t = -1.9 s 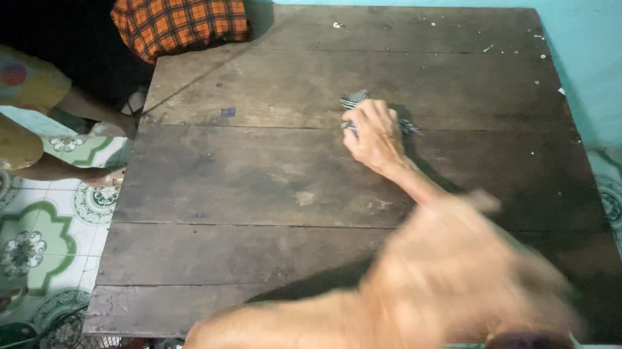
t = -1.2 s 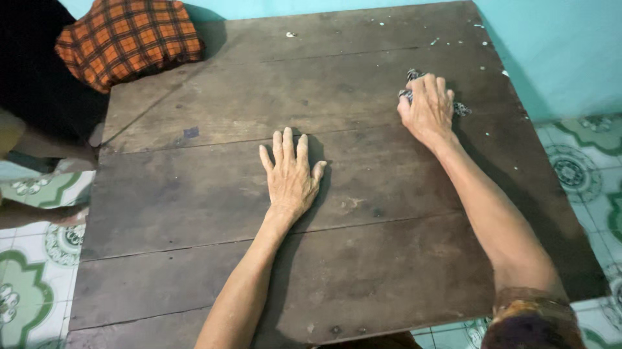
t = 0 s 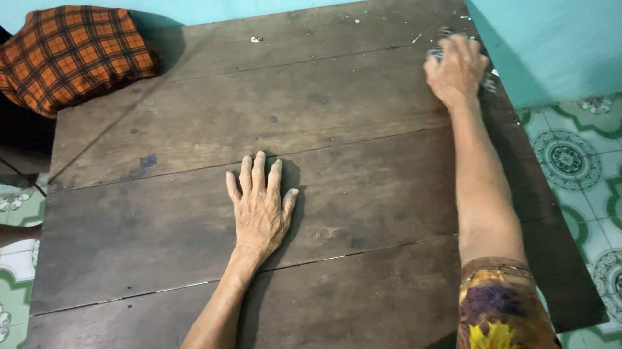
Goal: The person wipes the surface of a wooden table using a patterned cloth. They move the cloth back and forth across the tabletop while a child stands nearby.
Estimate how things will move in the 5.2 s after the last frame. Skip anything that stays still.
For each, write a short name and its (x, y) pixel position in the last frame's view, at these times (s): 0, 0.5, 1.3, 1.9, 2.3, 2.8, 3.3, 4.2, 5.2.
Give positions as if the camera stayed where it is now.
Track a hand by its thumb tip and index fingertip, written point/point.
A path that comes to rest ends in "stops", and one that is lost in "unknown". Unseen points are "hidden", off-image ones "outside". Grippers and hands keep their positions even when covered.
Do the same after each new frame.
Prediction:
black-and-white patterned cloth: (459, 60) (465, 103) (309, 125) (418, 179) (406, 176) (477, 137) (478, 139) (373, 197) (353, 197)
left hand: (295, 192)/(276, 161) (290, 192)/(271, 162) (269, 185)/(249, 159) (271, 181)/(249, 156) (273, 182)/(253, 156) (281, 182)/(257, 154) (282, 184)/(260, 155) (286, 193)/(280, 169) (297, 191)/(271, 158)
right hand: (430, 59)/(440, 45) (435, 104)/(444, 92) (291, 144)/(290, 118) (398, 203)/(402, 164) (394, 198)/(396, 161) (452, 165)/(478, 121) (451, 155)/(469, 117) (352, 217)/(353, 187) (342, 232)/(342, 179)

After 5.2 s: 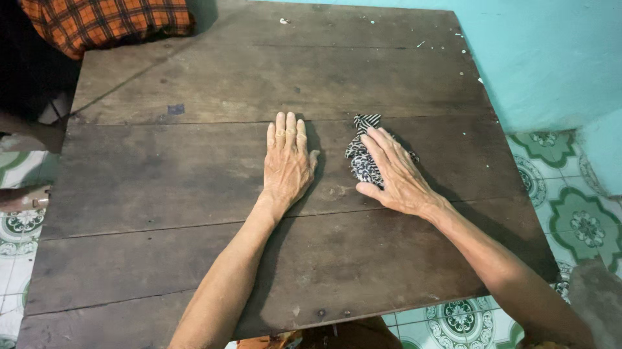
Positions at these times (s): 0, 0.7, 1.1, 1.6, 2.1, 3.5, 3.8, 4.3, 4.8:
black-and-white patterned cloth: (372, 153) (429, 99) (461, 156) (417, 141) (487, 217) (287, 130) (284, 129) (313, 170) (308, 96)
left hand: (316, 152)/(297, 119) (313, 153)/(296, 121) (310, 151)/(293, 120) (310, 150)/(295, 118) (321, 148)/(304, 116) (287, 103)/(281, 93) (283, 97)/(279, 91) (338, 200)/(328, 160) (323, 113)/(311, 91)
right hand: (358, 185)/(365, 136) (410, 117)/(426, 91) (440, 174)/(454, 148) (405, 163)/(409, 138) (469, 239)/(477, 210) (274, 301)/(214, 317) (277, 293)/(235, 290) (365, 182)/(360, 174) (359, 183)/(358, 154)

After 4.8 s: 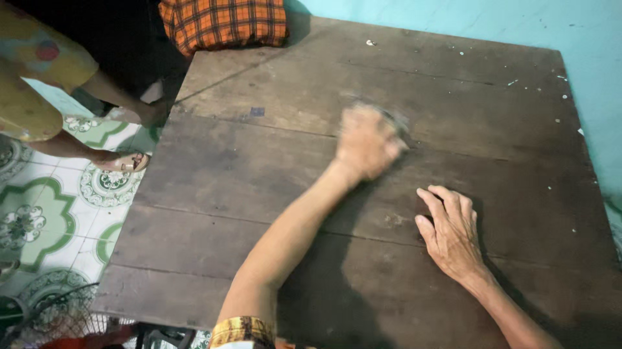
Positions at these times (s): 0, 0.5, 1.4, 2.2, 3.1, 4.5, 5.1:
black-and-white patterned cloth: (379, 123) (237, 77) (260, 97) (299, 155) (331, 222) (243, 270) (314, 161)
left hand: (391, 142)/(383, 118) (277, 71)/(259, 67) (290, 101)/(271, 88) (313, 179)/(304, 153) (341, 262)/(344, 227) (276, 304)/(261, 268) (343, 180)/(331, 153)

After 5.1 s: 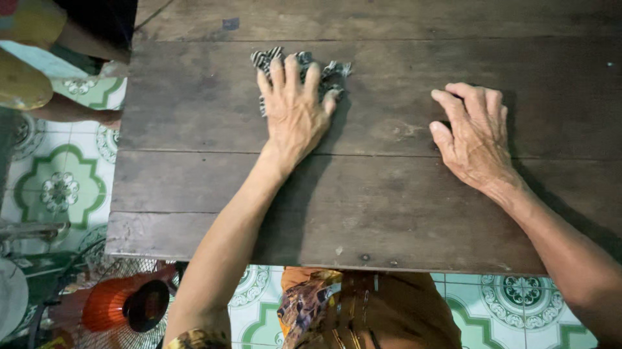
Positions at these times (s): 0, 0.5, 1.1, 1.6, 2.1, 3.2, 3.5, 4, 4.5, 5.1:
black-and-white patterned cloth: (299, 80) (387, 136) (382, 51) (350, 127) outside (474, 37) (425, 66) outside (429, 212) (458, 64)
left hand: (335, 97)/(317, 66) (375, 110)/(372, 74) (308, 69)/(302, 51) (315, 70)/(303, 44) (320, 78)/(304, 43) (320, 81)/(304, 46) (319, 81)/(303, 47) (320, 78)/(306, 44) (320, 78)/(306, 45) (305, 68)/(299, 45)
right hand: (434, 127)/(435, 95) (418, 136)/(425, 96) (368, 92)/(369, 69) (339, 175)/(334, 146) (578, 197)/(606, 182) (441, 47)/(460, 32) (409, 97)/(416, 75) outside (404, 251)/(413, 219) (426, 91)/(437, 74)

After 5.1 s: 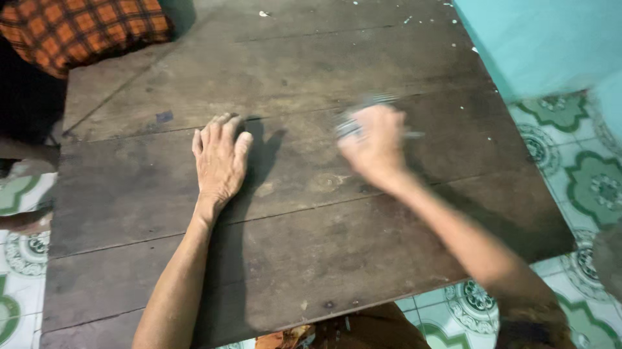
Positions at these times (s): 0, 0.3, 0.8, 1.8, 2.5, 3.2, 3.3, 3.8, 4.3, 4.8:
black-and-white patterned cloth: (369, 118) (251, 138) (488, 75) (450, 50) (261, 128) (207, 66) (149, 71) (277, 68) (143, 100) (202, 149)
left hand: (245, 136)/(236, 116) (224, 130)/(225, 114) (255, 138)/(245, 122) (262, 140)/(245, 121) (277, 149)/(261, 113) (218, 85)/(210, 67) (178, 81)/(154, 66) (289, 90)/(279, 74) (185, 117)/(167, 101) (213, 187)/(211, 164)
right hand: (350, 141)/(356, 127) (239, 157)/(233, 132) (466, 66)/(493, 54) (420, 40)/(444, 27) (327, 106)/(326, 103) (350, 106)/(348, 100) stops

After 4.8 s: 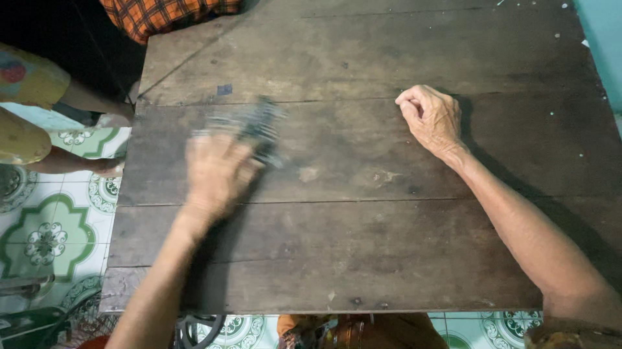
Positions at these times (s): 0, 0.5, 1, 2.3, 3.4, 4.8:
black-and-white patterned cloth: (248, 131) (325, 132) (128, 150) (297, 191) (349, 155) (508, 77)
left hand: (253, 169)/(254, 146) (341, 171)/(334, 142) (173, 169)/(147, 148) (318, 242)/(309, 209) (370, 200)/(364, 163) (269, 96)/(271, 86)
right hand: (404, 101)/(403, 100) (407, 98)/(405, 97) (404, 95)/(404, 99) (409, 98)/(405, 100) (407, 97)/(405, 99) (476, 91)/(490, 82)

